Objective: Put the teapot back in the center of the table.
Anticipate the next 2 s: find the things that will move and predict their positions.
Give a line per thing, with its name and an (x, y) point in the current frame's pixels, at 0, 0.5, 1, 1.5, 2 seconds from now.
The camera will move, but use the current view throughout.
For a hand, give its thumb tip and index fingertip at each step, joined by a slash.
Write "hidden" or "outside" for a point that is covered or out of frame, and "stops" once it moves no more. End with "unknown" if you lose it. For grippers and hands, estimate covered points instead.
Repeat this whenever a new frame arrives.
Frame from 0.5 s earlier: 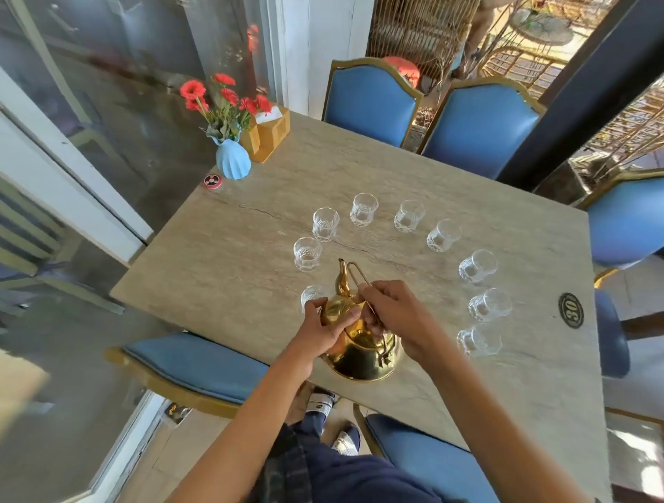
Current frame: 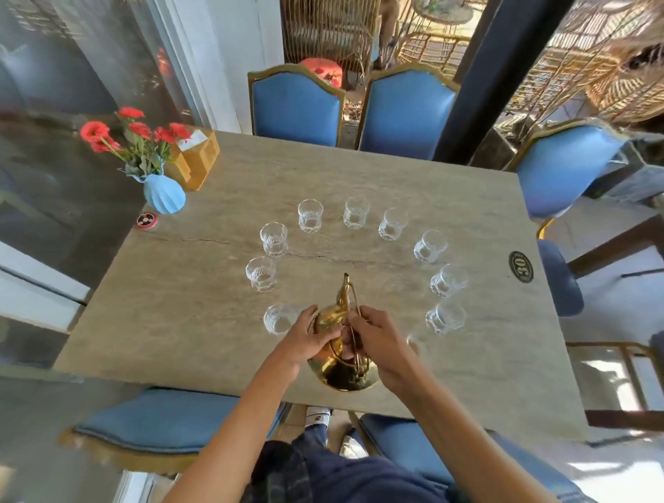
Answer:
gold metal teapot: (343, 349) (353, 328) (349, 286) (351, 277) (354, 277)
left hand: (345, 326)/(321, 307) (346, 316)/(337, 314) (345, 278)/(337, 279) (341, 273)/(339, 272) (343, 259)/(341, 274)
right hand: (349, 313)/(341, 328) (360, 306)/(352, 313) (358, 263)/(350, 267) (358, 252)/(349, 256) (354, 250)/(352, 258)

